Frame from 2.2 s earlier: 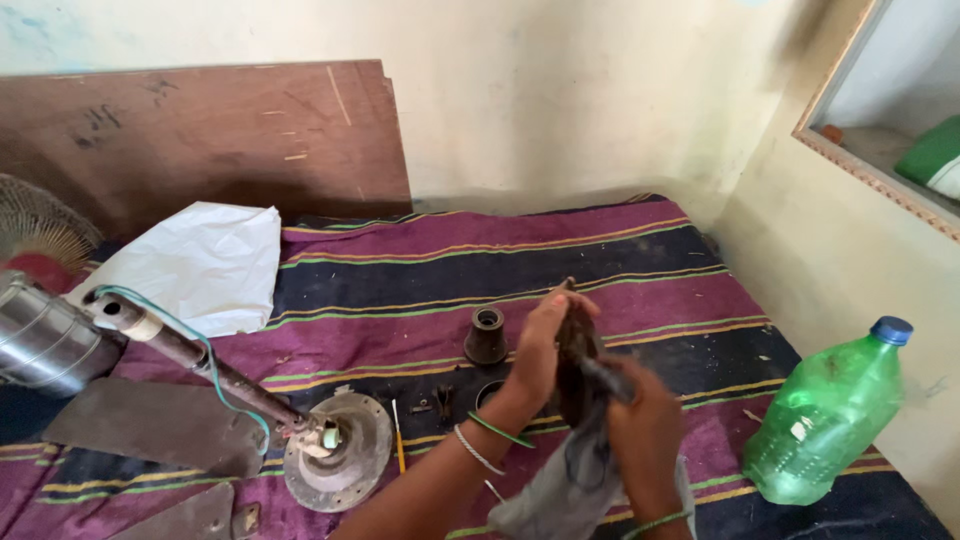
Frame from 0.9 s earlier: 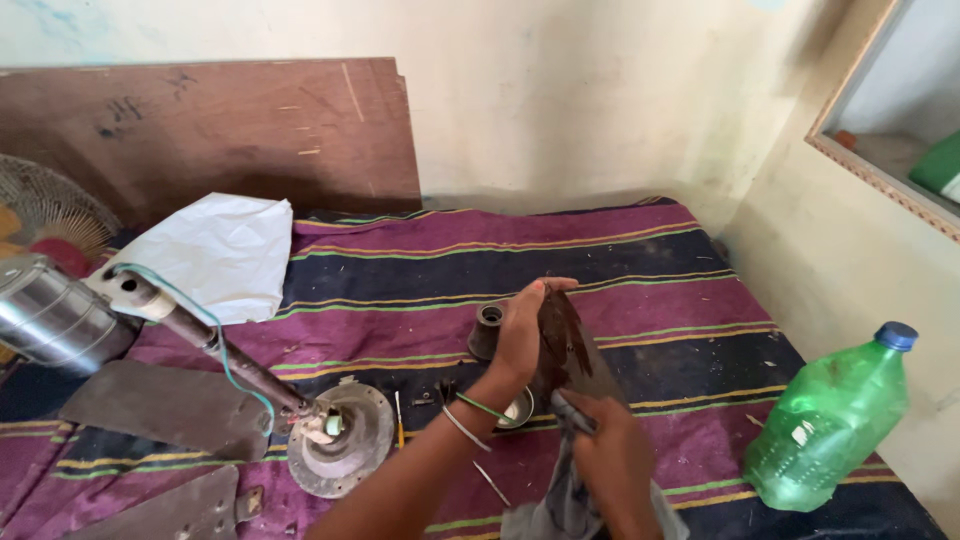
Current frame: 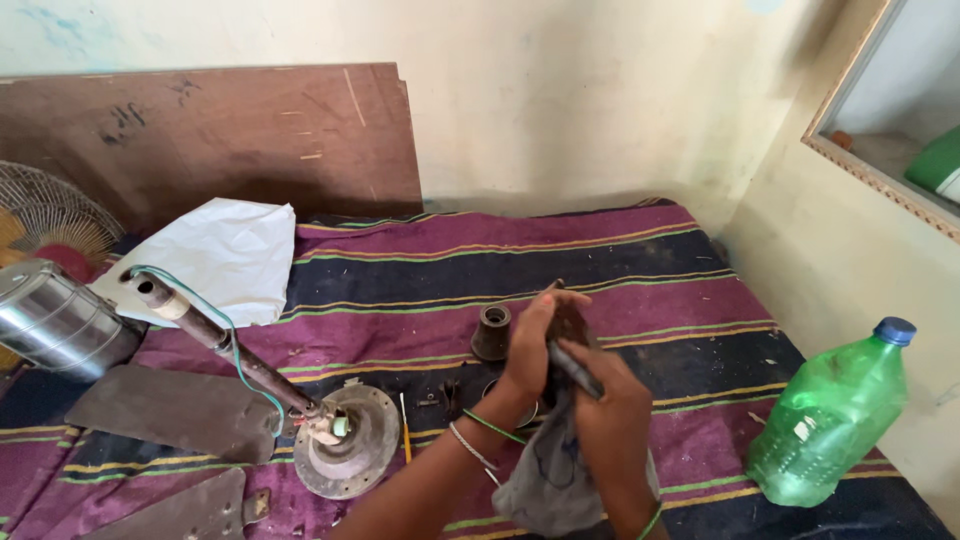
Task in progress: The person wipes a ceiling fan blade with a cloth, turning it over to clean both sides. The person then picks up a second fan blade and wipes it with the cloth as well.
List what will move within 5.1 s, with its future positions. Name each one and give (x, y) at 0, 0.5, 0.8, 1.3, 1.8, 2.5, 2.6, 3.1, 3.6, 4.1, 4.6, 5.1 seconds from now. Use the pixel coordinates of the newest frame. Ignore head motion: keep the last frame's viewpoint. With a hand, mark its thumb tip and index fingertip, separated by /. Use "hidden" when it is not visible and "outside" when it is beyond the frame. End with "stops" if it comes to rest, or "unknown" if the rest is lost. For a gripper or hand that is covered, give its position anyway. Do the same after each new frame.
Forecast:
dark brown ceiling fan blade: (571, 337) (570, 355) (561, 369) (556, 399) (522, 401) (531, 389) (535, 382) (548, 375) (542, 374) (538, 381) (536, 384) (551, 370)
grey wiping cloth: (555, 462) (564, 466) (574, 481) (598, 447) (565, 441) (578, 459) (579, 456) (580, 471) (570, 467) (586, 430) (585, 449) (587, 459)
left hand: (544, 296)/(582, 301) (540, 307)/(571, 321) (522, 305)/(548, 324) (560, 350)/(528, 296) (513, 376)/(492, 320) (506, 353)/(491, 308) (518, 347)/(500, 297) (529, 334)/(511, 287) (516, 331)/(496, 285) (526, 350)/(503, 302) (516, 355)/(499, 298) (535, 338)/(514, 282)
right hand: (583, 379)/(569, 342) (583, 417)/(553, 387) (583, 441)/(559, 429) (566, 344)/(551, 305) (549, 359)/(540, 333) (569, 379)/(569, 357) (568, 368)/(566, 349) (579, 387)/(579, 370) (579, 413)/(578, 396) (581, 344)/(584, 322) (586, 371)/(595, 372) (594, 376)/(595, 367)

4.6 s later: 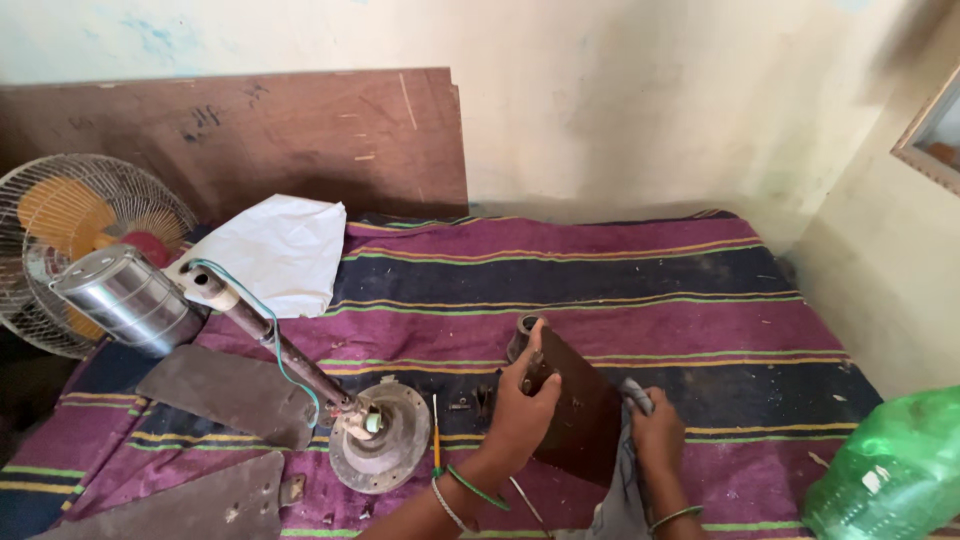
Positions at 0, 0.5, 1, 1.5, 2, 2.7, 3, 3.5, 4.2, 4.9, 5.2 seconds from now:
dark brown ceiling fan blade: (578, 409) (595, 396) (600, 409) (611, 388) (595, 397) (608, 389) (602, 392) (610, 412) (604, 400) (583, 403) (580, 397)
grey wiping cloth: (626, 480) (628, 492) (633, 512) (607, 499) (627, 530) (612, 516) (614, 525) (650, 529) (636, 532) (626, 503) (624, 504)
left hand: (559, 376)/(545, 317) (579, 361)/(561, 301) (580, 356)/(559, 307) (592, 337)/(572, 293) (561, 333)/(544, 292) (600, 334)/(577, 288) (581, 337)/(559, 294) (586, 337)/(564, 290) (574, 337)/(556, 292) (549, 358)/(536, 312) (550, 360)/(537, 316)
right hand: (632, 397)/(642, 399) (641, 405)/(642, 394) (650, 438)/(653, 419) (614, 447)/(613, 414) (645, 484)/(650, 460) (630, 413)/(629, 396) (640, 427)/(643, 415) (687, 443)/(684, 418) (656, 460)/(664, 449) (647, 420)/(649, 419) (640, 428)/(645, 410)

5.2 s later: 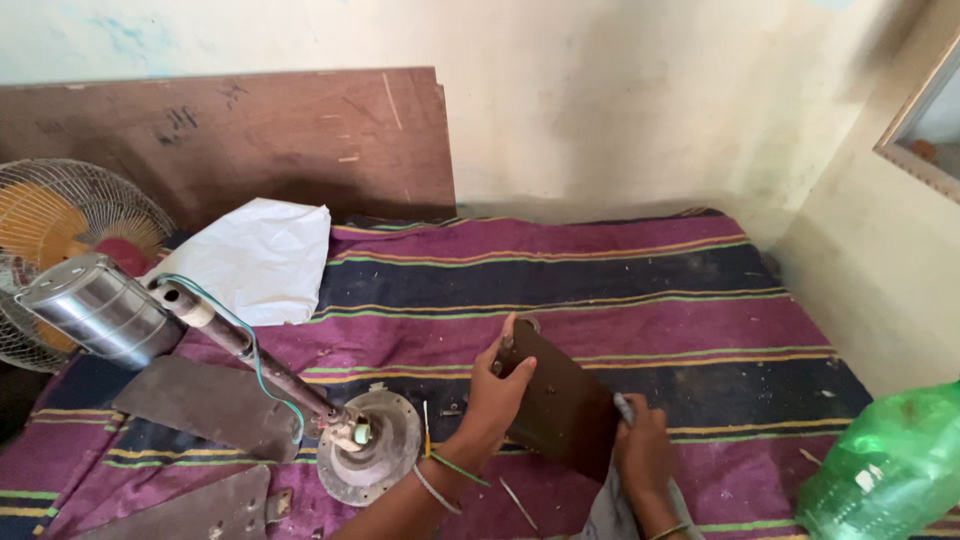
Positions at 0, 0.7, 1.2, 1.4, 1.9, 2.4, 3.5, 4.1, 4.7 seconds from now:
dark brown ceiling fan blade: (564, 401) (570, 402) (583, 411) (589, 411) (589, 417) (579, 410) (594, 419) (578, 422) (569, 411)
grey wiping cloth: (614, 503) (628, 519) outside outside outside (612, 533) outside (727, 508) (646, 516)
left hand: (532, 363)/(517, 318) (529, 356)/(512, 308) (537, 350)/(521, 309) (549, 350)/(528, 304) (543, 350)/(524, 310) (537, 353)/(514, 307) (550, 349)/(528, 307) (531, 351)/(507, 311) (537, 354)/(529, 337)
right hand: (626, 424)/(632, 406) (658, 464)/(660, 460) (655, 485)/(654, 474) (636, 477)/(631, 450) (660, 487)/(666, 483) (652, 455)/(649, 447) (669, 492)/(677, 495) (744, 446)/(733, 421) (612, 415)/(632, 397)

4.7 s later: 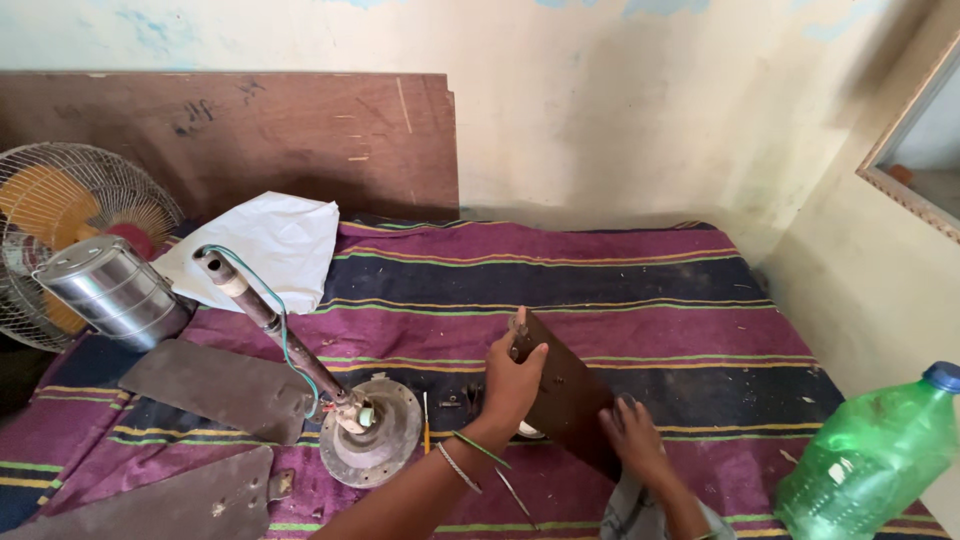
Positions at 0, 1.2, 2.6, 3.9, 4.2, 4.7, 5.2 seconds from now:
dark brown ceiling fan blade: (570, 397) (554, 375) (574, 392) (574, 383) (568, 383) (585, 377) (603, 383)
grey wiping cloth: (636, 507) (578, 484) (621, 512) (584, 461) (596, 470) (601, 436) (604, 458)
left hand: (544, 344)/(536, 329) (539, 336)/(520, 302) (545, 350)/(526, 304) (577, 338)/(571, 305) (555, 344)/(553, 312) (582, 334)/(585, 299) (609, 322)/(600, 286)
right hand: (607, 411)/(626, 396) (575, 415)/(577, 379) (641, 443)/(645, 424) (597, 325)/(601, 297) (605, 357)/(610, 334) (627, 312)/(636, 282) (625, 317)/(635, 288)

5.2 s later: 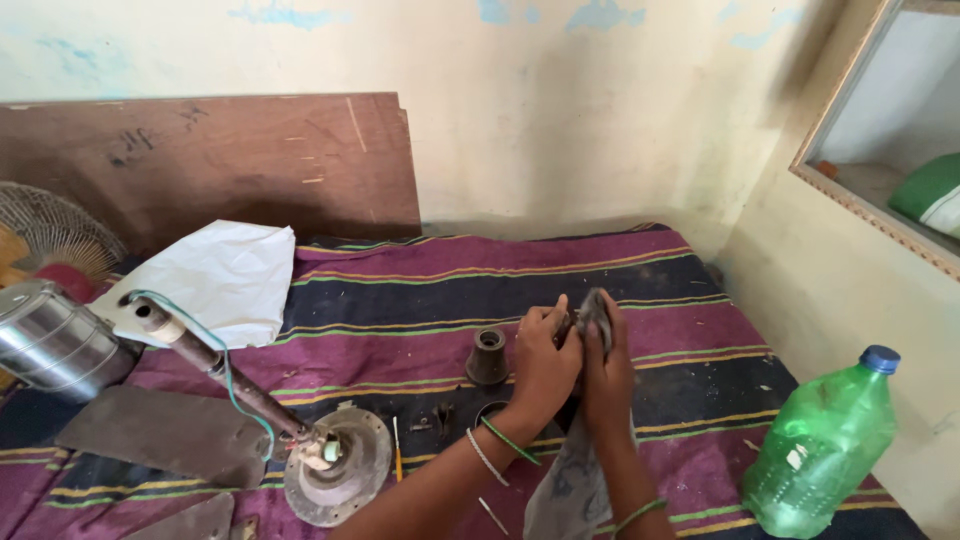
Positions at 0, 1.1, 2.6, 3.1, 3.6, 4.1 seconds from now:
dark brown ceiling fan blade: (574, 390) (579, 402) (628, 432) (626, 399) (593, 411) (612, 421)
grey wiping cloth: (579, 465) (586, 461) (620, 500) (620, 476) (596, 502) (610, 484)
left hand: (577, 328)/(566, 293) (587, 344)/(579, 305) (630, 360)/(616, 324) (622, 338)/(612, 309) (589, 330)/(578, 302) (619, 341)/(607, 306)
right hand: (592, 323)/(600, 293) (594, 313)/(597, 307) (643, 343)/(644, 321) (643, 316)/(659, 298) (611, 372)/(614, 364) (626, 343)/(628, 318)

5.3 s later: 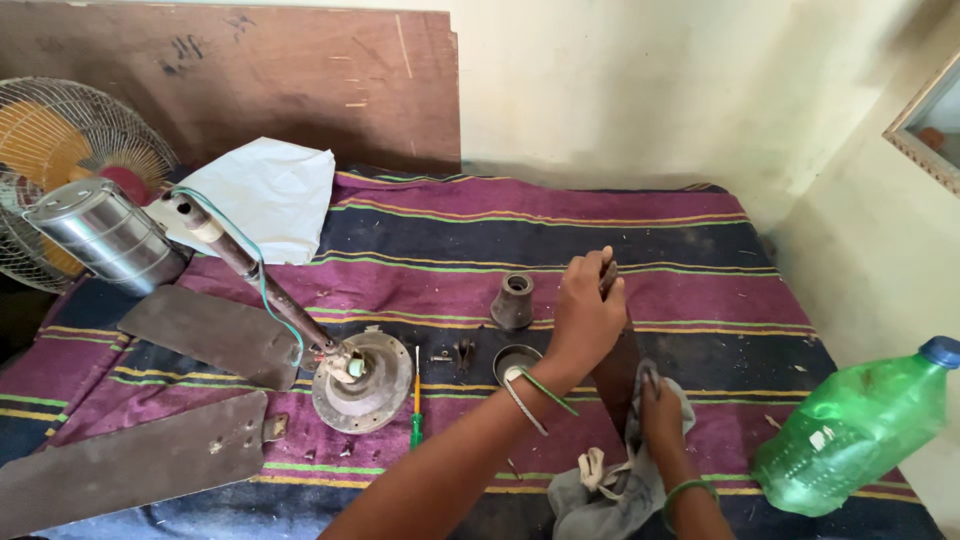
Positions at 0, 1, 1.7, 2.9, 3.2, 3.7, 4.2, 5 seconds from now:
dark brown ceiling fan blade: (618, 364) (638, 357) (633, 368) (613, 355) (606, 355) (610, 356) (604, 360) (606, 349)
grey wiping cloth: (615, 477) (591, 465) (602, 493) (599, 426) (619, 455) (619, 471) (617, 480) (585, 483)
left hand: (622, 281)/(612, 253) (649, 284)/(659, 285) (644, 278)/(647, 265) (625, 288)/(612, 247) (610, 287)/(601, 249) (610, 289)/(602, 250) (587, 283)/(575, 247) (595, 285)/(608, 283)
right hand: (645, 374)/(648, 381) (644, 366)/(648, 355) (641, 419)/(648, 424) (634, 300)/(635, 278) (636, 352)/(634, 344) (642, 415)/(645, 423) (630, 450)/(637, 444) (602, 391)/(612, 358)

